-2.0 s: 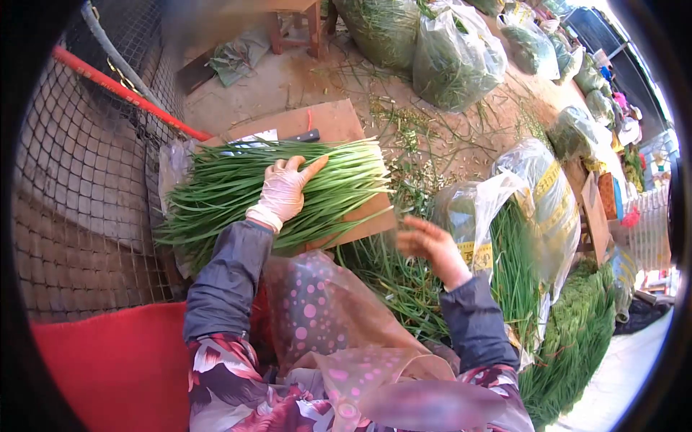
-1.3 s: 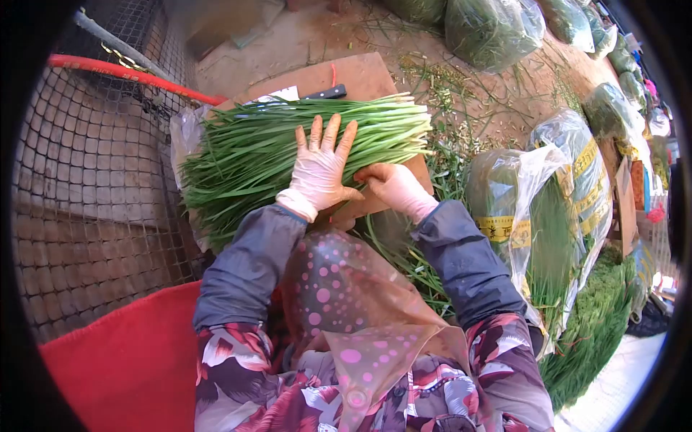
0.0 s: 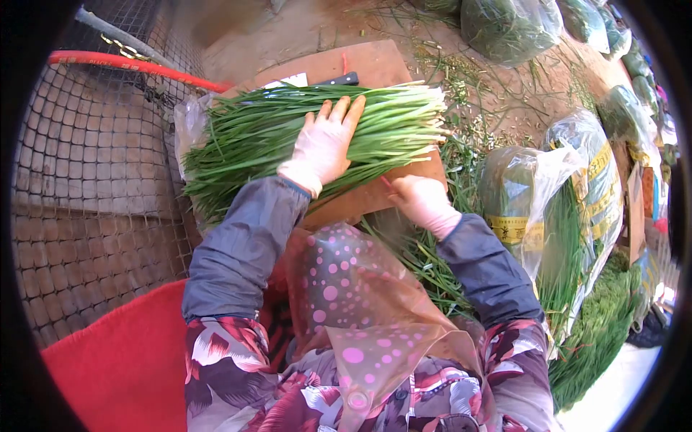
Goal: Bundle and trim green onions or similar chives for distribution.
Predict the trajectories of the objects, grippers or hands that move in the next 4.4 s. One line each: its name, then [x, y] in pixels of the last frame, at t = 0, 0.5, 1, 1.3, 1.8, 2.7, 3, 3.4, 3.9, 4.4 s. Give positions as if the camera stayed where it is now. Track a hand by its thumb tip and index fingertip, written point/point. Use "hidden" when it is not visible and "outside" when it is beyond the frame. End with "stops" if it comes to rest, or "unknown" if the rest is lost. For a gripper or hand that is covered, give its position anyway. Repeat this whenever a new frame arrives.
black-handled cleaver: [304, 82] [304, 82] [304, 82] [304, 82] [304, 82] [289, 87] [317, 80] [302, 78] [281, 89] [281, 89]
red plastic tie string: [386, 181] [394, 167] [390, 189] [385, 190] [374, 192] [394, 209] [396, 209] [398, 212] [387, 209] [385, 188]
left hand: [346, 158]/[361, 97] [332, 165]/[345, 145] [369, 201]/[381, 182] [361, 194]/[375, 176] [368, 194]/[371, 188] [329, 95]/[331, 80] [319, 79]/[314, 68] [322, 66]/[320, 61] [342, 89]/[328, 89] [342, 93]/[333, 93]
right hand: [390, 196]/[395, 194] [400, 170]/[392, 166] [402, 201]/[405, 199] [397, 199]/[399, 197] [381, 204]/[381, 192] [392, 198]/[378, 184] [393, 197]/[378, 183] [410, 211]/[395, 196] [391, 204]/[390, 202] [393, 195]/[389, 187]

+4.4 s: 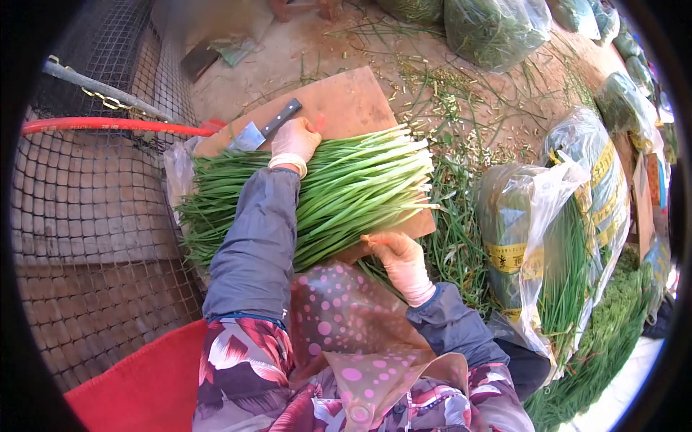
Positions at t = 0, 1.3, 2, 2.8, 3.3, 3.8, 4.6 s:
bundle of cleaned green chives: [311, 194] [321, 210] [324, 211] [285, 205] [295, 206] [296, 210] [292, 227]
red plastic tie string: [364, 238] [352, 208] [354, 203] [334, 203] [332, 203] [330, 197] [341, 229]
left hand: [317, 135]/[309, 135] [328, 153]/[327, 153] [327, 163]/[328, 160] [320, 180]/[318, 180] [331, 239]/[330, 235] [349, 256]/[326, 188] [351, 244]/[327, 189]
right hand: [372, 246]/[367, 238] [328, 175]/[339, 183] [328, 171]/[334, 181] [369, 221]/[335, 153] [362, 227]/[340, 166] [335, 204]/[331, 207] [306, 173]/[300, 181]

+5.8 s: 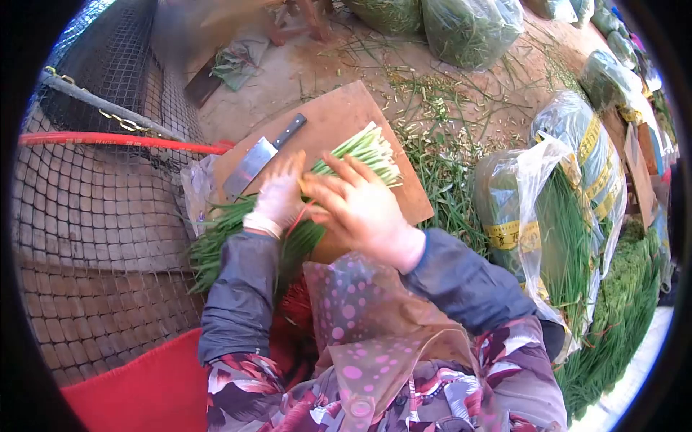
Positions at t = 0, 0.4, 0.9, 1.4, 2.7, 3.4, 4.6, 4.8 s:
bundle of cleaned green chives: [294, 200] [293, 208] [299, 209] [334, 220] [326, 209] [296, 232] [389, 327] [392, 319]
black-handled cleaver: [268, 150] [268, 150] [273, 155] [516, 117] [390, 176] [266, 167] [262, 179] [262, 179]
red plastic tie string: [298, 218] [325, 194] [333, 201] [342, 226] [322, 195] [333, 234] [378, 331] [385, 316]
left hand: [321, 216]/[301, 162] [336, 221]/[309, 166] [335, 222]/[312, 174] [336, 223]/[313, 157] [378, 209]/[367, 162] [333, 250]/[308, 204] [375, 352]/[378, 289] [377, 337]/[381, 283]
right hand: [316, 205]/[305, 176] [327, 120]/[321, 111] [291, 147]/[285, 141] [488, 193]/[496, 167] [411, 216]/[412, 216] [288, 164]/[274, 160] [490, 298]/[512, 282] [516, 283]/[517, 279]

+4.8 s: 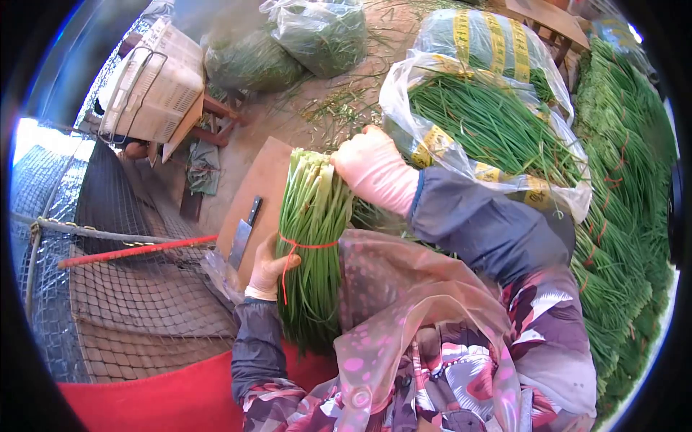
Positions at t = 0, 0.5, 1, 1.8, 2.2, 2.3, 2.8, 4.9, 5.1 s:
bundle of cleaned green chives: [311, 246] [311, 242] [303, 247] [328, 284] [331, 265] [336, 255] [328, 259] hidden [489, 250]
red plastic tie string: [303, 245] [304, 233] [297, 238] [335, 266] [405, 277] [405, 279] [400, 283] hidden [479, 228]
left hand: [296, 257]/[293, 228] [294, 245]/[293, 225] [291, 253]/[289, 229] [360, 304]/[349, 278] [276, 314]/[257, 302] [242, 321]/[227, 315] [295, 258]/[286, 248] unknown
right hand: [345, 163]/[346, 160] [341, 210]/[347, 205] [422, 97]/[411, 108] [441, 154]/[423, 119] [374, 275]/[362, 237] [367, 263]/[366, 243] [358, 248]/[369, 250] unknown

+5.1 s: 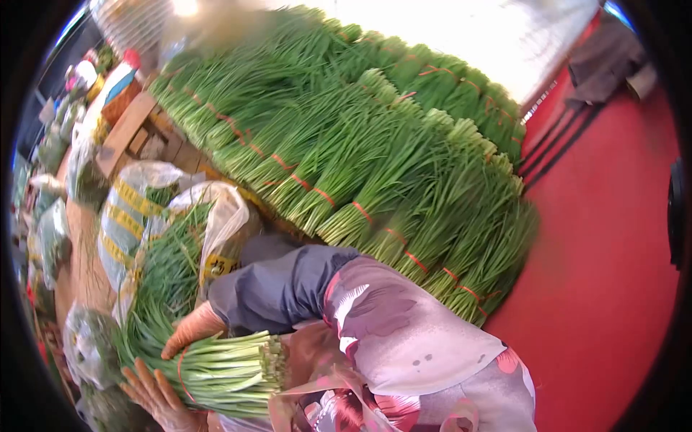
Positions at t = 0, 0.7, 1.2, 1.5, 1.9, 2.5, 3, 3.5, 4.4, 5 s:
bundle of cleaned green chives: [195, 369] [439, 74] [516, 174] [516, 174] [516, 174] [516, 174] hidden hidden hidden hidden
red plastic tie string: [181, 373] [443, 73] [513, 189] [513, 186] [513, 186] [513, 186] hidden hidden hidden hidden
left hand: [207, 392]/[153, 369] [185, 349]/[143, 320] [227, 335]/[206, 294] [227, 330]/[203, 292] [194, 408]/[174, 402] [279, 400]/[274, 396] [337, 418]/[335, 417] [328, 427]/[331, 425] outside outside
right hand: [166, 354]/[174, 366] [502, 59]/[471, 47] [512, 199]/[518, 200] [535, 189]/[533, 193] [402, 204]/[390, 188] [242, 376]/[218, 374] [207, 384]/[199, 377] [202, 375]/[200, 368] [211, 366]/[211, 362] [203, 239]/[178, 205]

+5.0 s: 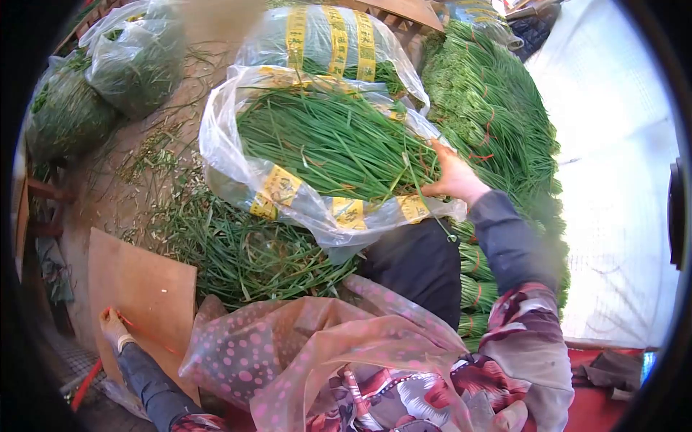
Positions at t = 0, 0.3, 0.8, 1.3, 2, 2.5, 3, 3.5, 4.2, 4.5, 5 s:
loose bunch of untrimmed chives: [346, 135] [346, 135] [357, 145] [370, 138] [366, 167] [235, 238] [314, 140] [375, 107] [541, 137] [308, 344] [249, 362]
left hand: [110, 307]/[108, 306] [108, 318]/[100, 313] [391, 234]/[396, 208] [380, 262]/[378, 255] [361, 178]/[376, 165] [214, 242]/[272, 180] [364, 197]/[348, 144] [409, 155]/[382, 108] [389, 358]/[425, 261] [260, 333]/[282, 289] [292, 414]/[273, 377]
right hand: [419, 187]/[435, 133] [400, 206]/[405, 147] [407, 217]/[410, 160] [431, 164]/[429, 113] [422, 210]/[411, 174] [444, 173]/[442, 148] [524, 140]/[371, 8] [417, 185]/[378, 88] [571, 209]/[585, 146] [349, 373]/[322, 382] [290, 391]/[237, 363]

